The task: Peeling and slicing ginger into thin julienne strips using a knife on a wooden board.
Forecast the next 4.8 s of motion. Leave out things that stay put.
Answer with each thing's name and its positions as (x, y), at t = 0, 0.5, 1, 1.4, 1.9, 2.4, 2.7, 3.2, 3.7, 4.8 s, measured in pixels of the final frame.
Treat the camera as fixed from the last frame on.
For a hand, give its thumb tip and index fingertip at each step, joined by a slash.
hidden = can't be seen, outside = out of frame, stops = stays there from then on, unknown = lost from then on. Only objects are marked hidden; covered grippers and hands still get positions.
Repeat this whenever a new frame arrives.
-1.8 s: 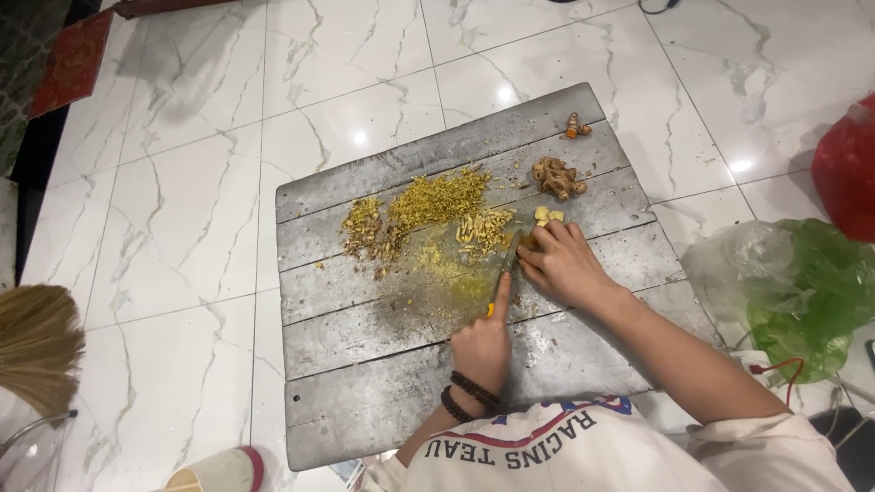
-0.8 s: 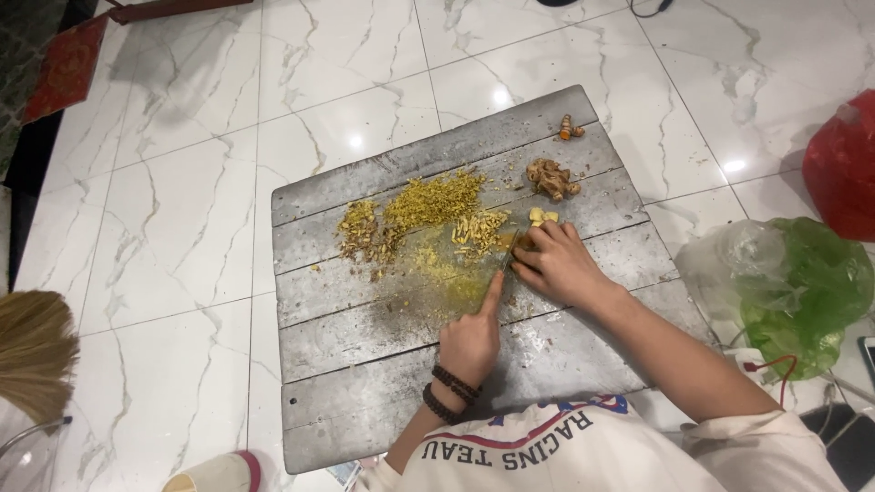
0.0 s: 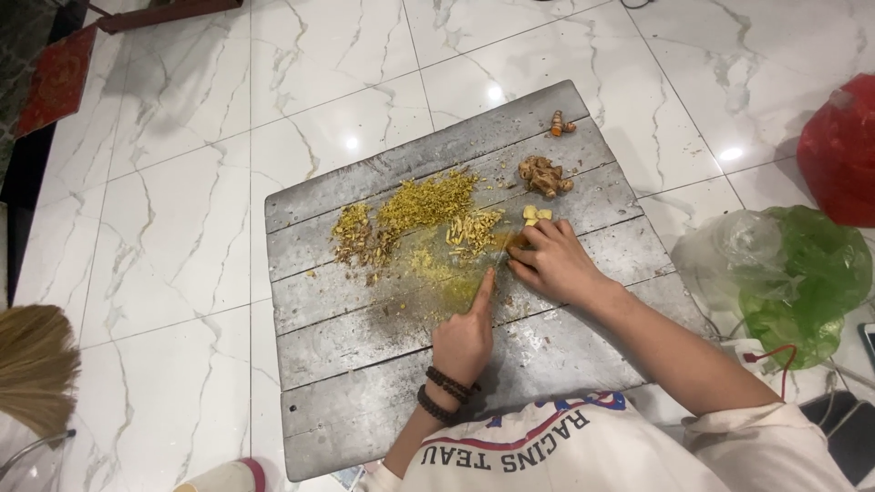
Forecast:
yellow-handled knife: (494, 262) (500, 261) (496, 257) (498, 259) (492, 262) (492, 260) (498, 264) (498, 276) (457, 263) (499, 276)
left hand: (488, 304)/(490, 268) (489, 306)/(495, 268) (490, 311)/(494, 265) (487, 307)/(492, 267) (487, 306)/(488, 266) (487, 308)/(487, 269) (499, 308)/(492, 271) (499, 319)/(490, 279) (466, 306)/(447, 272) (486, 320)/(496, 284)
right hand: (513, 263)/(513, 255) (513, 262)/(512, 253) (513, 262)/(511, 250) (511, 262)/(511, 250) (533, 254)/(537, 247) (522, 251)/(530, 247) (518, 260)/(522, 255) (508, 292)/(482, 288) (513, 289)/(496, 269) (515, 261)/(520, 258)

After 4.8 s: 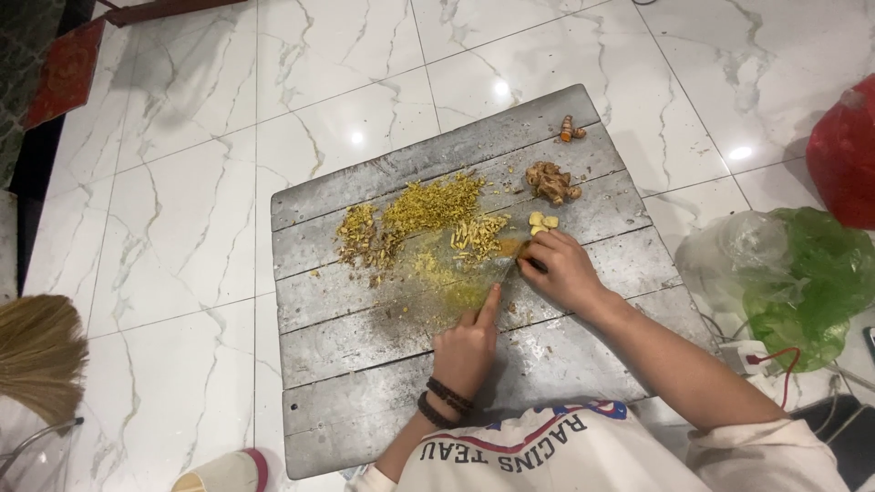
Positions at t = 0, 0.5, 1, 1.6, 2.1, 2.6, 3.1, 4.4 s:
left hand: (490, 322)/(501, 287) (489, 319)/(495, 282) (487, 313)/(475, 281) (489, 321)/(501, 280) (484, 324)/(502, 282) (484, 319)/(500, 279) (487, 317)/(507, 281) (488, 315)/(500, 273)

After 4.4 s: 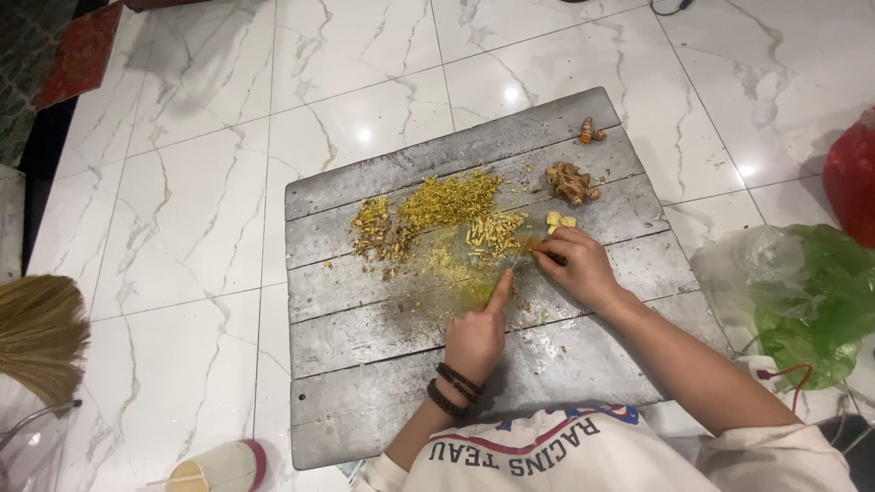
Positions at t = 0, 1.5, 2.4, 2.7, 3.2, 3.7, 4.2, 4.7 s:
left hand: (500, 312)/(513, 271) (504, 313)/(511, 276) (506, 314)/(511, 274) (493, 306)/(507, 273) (498, 302)/(507, 271) (493, 301)/(495, 262) stops
right hand: (538, 256)/(538, 252) (539, 261)/(537, 257) (539, 257)/(537, 256) (540, 257)/(537, 255) (550, 250)/(544, 252) (572, 238)/(568, 231) (561, 228)/(562, 212) (557, 217)/(561, 209)

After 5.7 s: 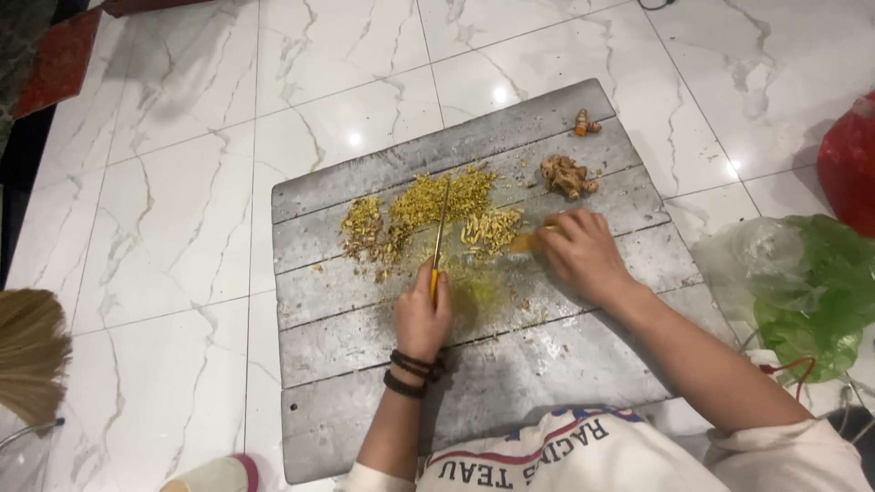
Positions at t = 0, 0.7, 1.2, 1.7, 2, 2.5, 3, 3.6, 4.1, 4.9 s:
yellow-handled knife: (439, 246) (467, 232) (492, 242) (518, 246) (497, 256) (510, 270) (515, 271) (514, 272) (513, 272) (489, 255)
left hand: (445, 277)/(439, 259) (458, 266)/(457, 252) (500, 264)/(498, 258) (510, 273)/(503, 243) (483, 300)/(489, 261) (499, 308)/(496, 274) (503, 309)/(498, 276) (500, 309)/(496, 277) (500, 309)/(495, 276) (484, 308)/(486, 261)
right hand: (538, 242)/(534, 236) (549, 237)/(549, 233) (530, 262)/(527, 248) (538, 260)/(533, 253) (537, 258)/(532, 246) (541, 249)/(535, 245) (567, 441)/(561, 453) (560, 477)/(545, 480) outside (563, 248)/(562, 241)

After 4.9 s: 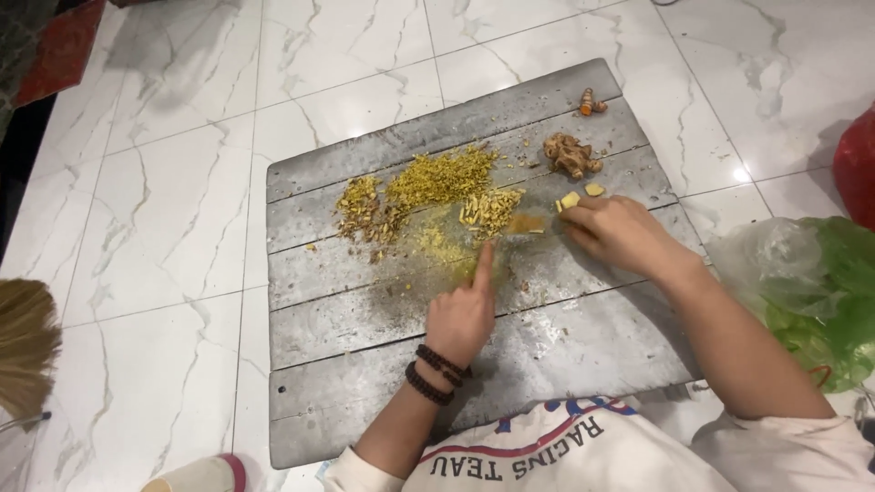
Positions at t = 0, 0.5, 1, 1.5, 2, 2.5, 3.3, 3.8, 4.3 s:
yellow-handled knife: (492, 235) (519, 244) (530, 246) (533, 241) (530, 242) (533, 238) (527, 242) stops
left hand: (484, 293)/(489, 242) (503, 293)/(517, 252) (506, 296)/(522, 257) (504, 293)/(525, 254) (507, 289)/(522, 252) (502, 296)/(524, 253) (503, 289)/(522, 249) (503, 292)/(522, 255) (496, 292)/(516, 252)
right hand: (571, 231)/(571, 224) (556, 241)/(546, 233) (557, 243)/(550, 236) (559, 247)/(552, 240) (559, 247)/(554, 238) (561, 246)/(552, 236) (554, 256)/(547, 238) stops

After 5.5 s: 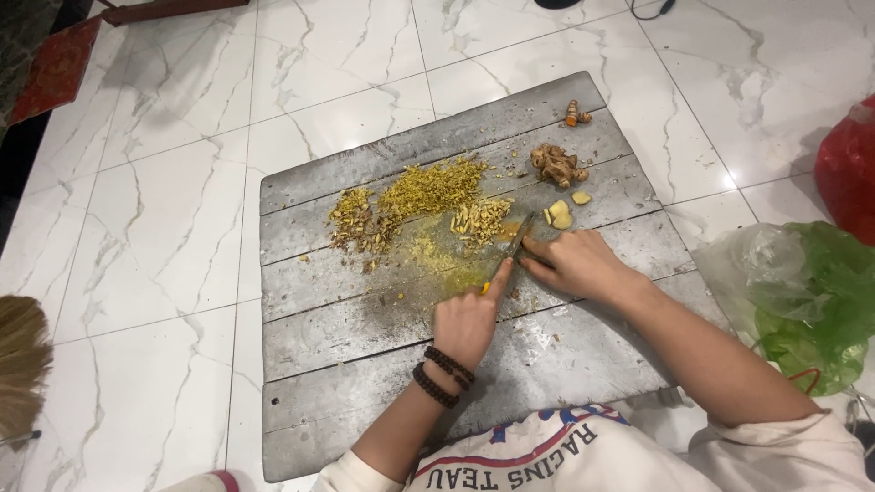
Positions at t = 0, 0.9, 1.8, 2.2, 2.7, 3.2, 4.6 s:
right hand: (531, 267)/(526, 251) (527, 267)/(522, 250) (517, 270)/(521, 248) stops

